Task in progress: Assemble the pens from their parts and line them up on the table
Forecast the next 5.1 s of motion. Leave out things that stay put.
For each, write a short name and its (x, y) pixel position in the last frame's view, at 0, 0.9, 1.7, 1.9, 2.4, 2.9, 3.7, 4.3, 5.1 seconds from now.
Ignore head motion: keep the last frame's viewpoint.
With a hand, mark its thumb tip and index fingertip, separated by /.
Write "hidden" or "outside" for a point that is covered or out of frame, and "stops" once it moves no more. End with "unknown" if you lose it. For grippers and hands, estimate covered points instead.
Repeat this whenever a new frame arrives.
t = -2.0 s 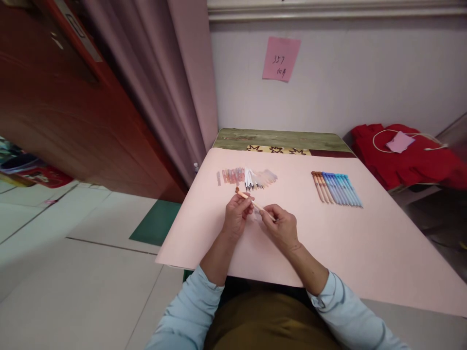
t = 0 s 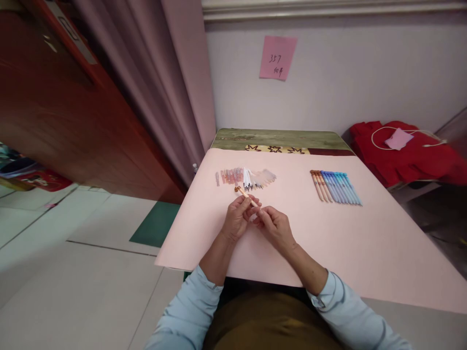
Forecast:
peach upper pen barrel: (244, 193) (243, 194) (240, 194) (242, 194) (243, 195) (235, 194) (234, 193) (239, 195) (242, 191)
peach lower pen barrel with refill: (256, 205) (255, 206) (258, 207) (258, 206) (257, 206) (261, 209) (267, 206) (269, 205) (271, 209)
left hand: (251, 198)/(252, 198) (250, 197)/(251, 198) (246, 196)/(247, 196) (248, 197)/(250, 197) (249, 197)/(251, 198) (240, 194)/(242, 194) (239, 194)/(239, 194) (247, 195)/(247, 194) (250, 197)/(252, 196)
right hand: (260, 211)/(257, 219) (263, 208)/(258, 218) (259, 212)/(261, 213) (264, 209)/(263, 219) (264, 208)/(260, 222) (278, 203)/(265, 205) (274, 208)/(273, 210) (275, 207)/(274, 208) (268, 227)/(268, 229)

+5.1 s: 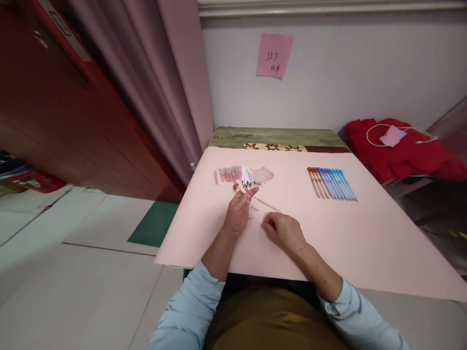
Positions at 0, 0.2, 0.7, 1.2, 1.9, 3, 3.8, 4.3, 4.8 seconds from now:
peach lower pen barrel with refill: (269, 206) (264, 204) (262, 203) (259, 200) (261, 200) (258, 201) (256, 202) (260, 202) (263, 203)
left hand: (249, 194)/(251, 193) (249, 195)/(251, 194) (241, 192)/(242, 191) (240, 192)/(241, 191) (240, 192)/(241, 192) (232, 193)/(234, 192) (238, 193)/(240, 193) (239, 194)/(241, 194) (238, 193)/(241, 197)
right hand: (267, 223)/(267, 226) (266, 218)/(265, 220) (260, 207)/(256, 205) (260, 209)/(259, 209) (266, 206)/(261, 205) (249, 203)/(249, 202) (243, 195)/(240, 197) (243, 195)/(242, 196) (253, 197)/(252, 196)

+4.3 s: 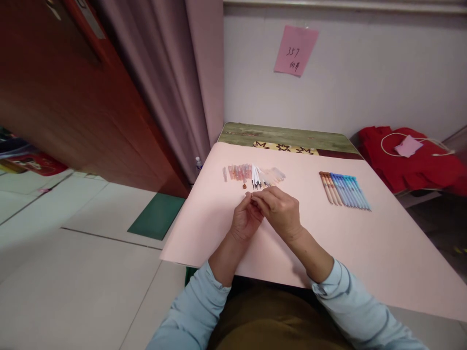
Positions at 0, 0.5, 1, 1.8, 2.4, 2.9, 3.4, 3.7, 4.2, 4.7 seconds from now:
right hand: (257, 194)/(255, 196) (268, 197)/(267, 196) (283, 200)/(281, 201) (278, 211)/(276, 211) (279, 212)/(274, 208) (279, 208)/(275, 207) (274, 207)/(273, 208) (276, 207)/(274, 206) (268, 214)/(270, 215) (273, 211)/(273, 211)

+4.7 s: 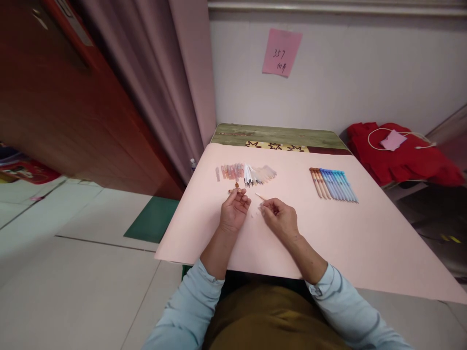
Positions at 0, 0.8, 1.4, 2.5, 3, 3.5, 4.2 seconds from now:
left hand: (237, 189)/(238, 189) (247, 193)/(248, 193) (244, 191)/(245, 192) (243, 192)/(245, 191) (247, 192)/(248, 192) (250, 191)/(250, 193) (243, 190)/(245, 190)
right hand: (264, 208)/(265, 208) (257, 195)/(255, 194) (257, 192)/(258, 190) (270, 205)/(267, 202) (268, 204)/(265, 201) (265, 203)/(265, 204) (266, 206)/(266, 208)

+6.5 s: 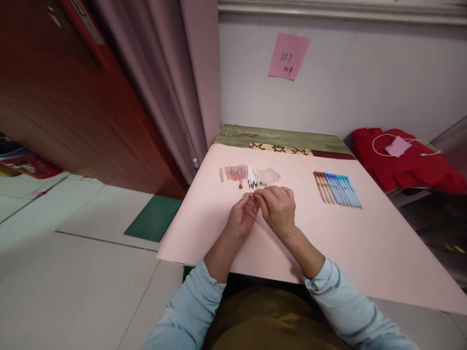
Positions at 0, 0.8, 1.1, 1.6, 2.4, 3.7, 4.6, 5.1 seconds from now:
peach lower pen barrel with refill: hidden hidden hidden (276, 200) (273, 204) (265, 203) stops
right hand: (259, 194)/(255, 193) (253, 193)/(252, 194) (253, 194)/(252, 194) (279, 198)/(278, 197) (279, 208)/(276, 205) (271, 206)/(269, 211) (267, 209)/(269, 210) (268, 208)/(267, 212)

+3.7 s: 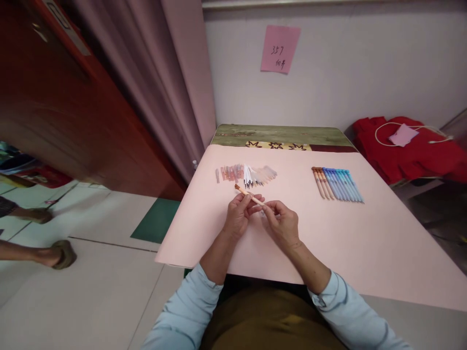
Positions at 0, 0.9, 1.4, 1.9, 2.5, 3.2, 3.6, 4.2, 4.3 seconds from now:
peach upper pen barrel: (244, 192) (243, 191) (244, 193) (244, 195) (265, 181) (280, 175) (258, 193) stops
peach lower pen barrel with refill: (260, 203) (262, 205) (259, 204) (262, 206) (272, 197) (288, 193) (277, 200) stops
small brown pen cap: (236, 186) (236, 186) (236, 186) (236, 186) (236, 186) (232, 187) (249, 189) stops
left hand: (252, 195)/(253, 196) (251, 195)/(253, 196) (251, 195)/(253, 197) (255, 198)/(258, 198) (235, 190)/(231, 187) (235, 187)/(233, 187) (250, 192)/(249, 188) stops
right hand: (266, 206)/(264, 210) (262, 209)/(264, 210) (262, 208)/(262, 212) (262, 210)/(262, 208) (276, 203)/(271, 201) (291, 196)/(286, 193) (280, 202)/(276, 199) stops

